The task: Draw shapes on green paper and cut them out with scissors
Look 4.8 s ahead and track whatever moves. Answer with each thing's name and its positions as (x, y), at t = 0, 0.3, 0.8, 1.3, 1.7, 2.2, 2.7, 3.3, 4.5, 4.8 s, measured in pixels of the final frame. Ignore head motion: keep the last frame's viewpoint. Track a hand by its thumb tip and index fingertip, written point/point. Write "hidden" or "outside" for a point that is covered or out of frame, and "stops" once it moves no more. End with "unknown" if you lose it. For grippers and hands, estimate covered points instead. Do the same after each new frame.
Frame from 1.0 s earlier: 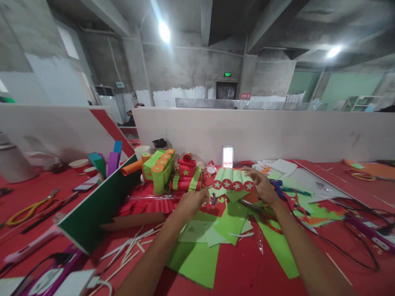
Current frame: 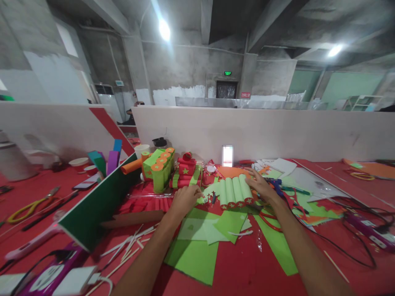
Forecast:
green paper tube bundle with red ends: (235, 191) (235, 193) (235, 185) (241, 194) (229, 204) (227, 207) (215, 177) (224, 176) (225, 179) (226, 180)
left hand: (201, 194)/(200, 195) (205, 195)/(199, 197) (200, 193)/(200, 194) (200, 192)/(206, 181) (213, 190)/(215, 176) (216, 193)/(217, 184) (196, 177)/(193, 171) (205, 183)/(205, 181) (209, 189)/(204, 187) (209, 188)/(205, 188)
right hand: (246, 180)/(244, 170) (242, 185)/(241, 173) (248, 185)/(245, 169) (250, 178)/(246, 169) (233, 189)/(225, 180) (225, 193)/(216, 187) (236, 176)/(242, 164) (234, 178)/(233, 174) (236, 179)/(233, 177) (236, 178)/(234, 177)

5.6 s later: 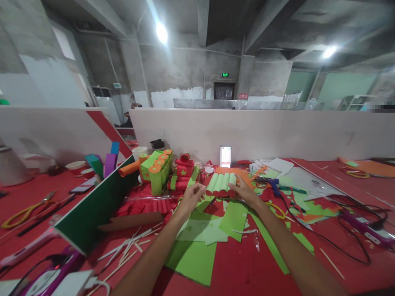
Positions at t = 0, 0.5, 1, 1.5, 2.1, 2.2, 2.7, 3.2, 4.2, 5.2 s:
green paper tube bundle with red ends: (222, 183) (221, 178) stops
small bright green paper sheet: (234, 220) (234, 220) (234, 220) (234, 220) (234, 220) (234, 220) (236, 218) (234, 214) (225, 215) (232, 227)
left hand: (208, 188)/(205, 195) (207, 187)/(205, 198) (214, 201)/(213, 202) (228, 222)/(223, 216) (229, 229)/(223, 218) (231, 231)/(223, 218) (229, 229)/(224, 218) (225, 223)/(221, 216) (213, 201)/(210, 204) (219, 218)/(213, 217)
right hand: (229, 185)/(233, 174) (232, 181)/(233, 172) (233, 186)/(229, 181) (239, 201)/(237, 196) (248, 197)/(244, 194) (250, 196)/(247, 194) (244, 212)/(238, 201) (241, 201)/(242, 198) (245, 185)/(245, 189) (246, 188)/(251, 190)

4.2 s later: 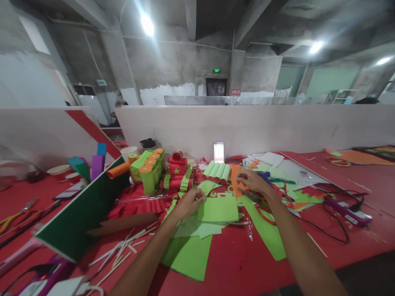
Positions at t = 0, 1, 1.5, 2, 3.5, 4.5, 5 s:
small bright green paper sheet: (219, 210) (226, 220) (226, 214) (224, 238) (225, 225) stops
dark blue-grey pen: hidden hidden hidden hidden (209, 190) (209, 196) (221, 176)
left hand: (207, 197)/(204, 200) (213, 213)/(207, 213) (211, 210)/(206, 213) (207, 223)/(204, 223) (198, 184)/(199, 186) (199, 189)/(198, 193) (189, 197)/(198, 186)
right hand: (237, 179)/(238, 183) (239, 182)/(244, 184) (244, 181)/(241, 182) (232, 195)/(230, 194) (208, 198)/(206, 191) (215, 197)/(223, 203) (219, 182)/(217, 183)

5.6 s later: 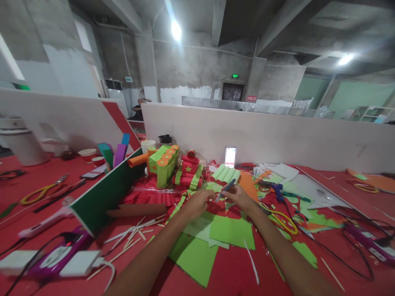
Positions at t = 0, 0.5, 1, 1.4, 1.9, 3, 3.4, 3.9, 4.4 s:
small bright green paper sheet: (232, 231) (232, 231) (232, 231) (232, 231) (232, 231) (235, 216) (231, 214) (231, 213) (228, 214)
dark blue-grey pen: (226, 188) (227, 189) (227, 193) (228, 190) (233, 199) (233, 198) (230, 198) (235, 188) (231, 199)
left hand: (203, 204)/(214, 201) (218, 199)/(216, 200) (219, 200)/(221, 200) (222, 199)/(223, 199) (217, 223)/(213, 217) (216, 202)/(212, 205) (207, 197)/(206, 201) (206, 217)/(214, 214) (208, 219)/(216, 215)
right hand: (223, 193)/(222, 191) (223, 193)/(223, 192) (220, 193)/(222, 197) (220, 191)/(223, 195) (227, 203)/(226, 202) (230, 210)/(232, 206) (230, 209)/(229, 208) (228, 188)/(221, 190) (222, 202)/(225, 204)

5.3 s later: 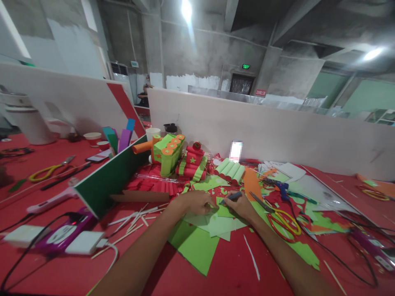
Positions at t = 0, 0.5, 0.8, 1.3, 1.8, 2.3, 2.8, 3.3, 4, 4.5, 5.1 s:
left hand: (207, 210)/(218, 210) (207, 211)/(218, 209) (207, 210)/(218, 209) (207, 211)/(218, 210) (207, 210)/(218, 209) (209, 208)/(218, 207) (208, 210)/(217, 207) (208, 209)/(217, 208) (207, 209)/(216, 209) (213, 197)/(217, 193) (219, 202)/(220, 196)
right hand: (225, 200)/(226, 204) (228, 197)/(229, 201) (228, 196)/(230, 199) (224, 198)/(225, 201) (225, 198)/(226, 202) (224, 199)/(224, 201) (228, 199)/(230, 203) (226, 197)/(227, 200) (228, 196)/(229, 197) (232, 190)/(228, 190) (226, 197)/(223, 195)

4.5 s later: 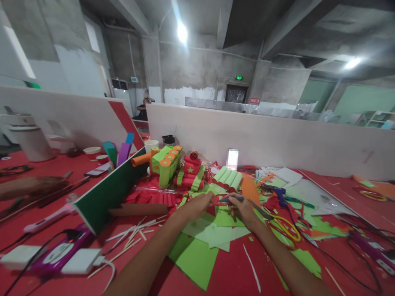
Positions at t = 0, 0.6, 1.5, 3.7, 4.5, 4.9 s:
small bright green paper sheet: (231, 217) (231, 217) (231, 217) (208, 182) (199, 179) (199, 178)
dark blue-grey pen: (232, 199) (227, 203) (223, 198) hidden hidden hidden
red-handled scissors: (272, 223) (272, 223) (272, 223) (275, 221) (247, 212) (231, 207)
left hand: (212, 206)/(216, 202) (217, 211)/(219, 205) (218, 198)/(219, 201) (216, 193)/(211, 200) (212, 187)/(213, 193) (214, 187)/(215, 193)
right hand: (229, 199)/(226, 199) (224, 206)/(221, 203) (223, 206)/(222, 201) (280, 225)/(273, 216) unknown

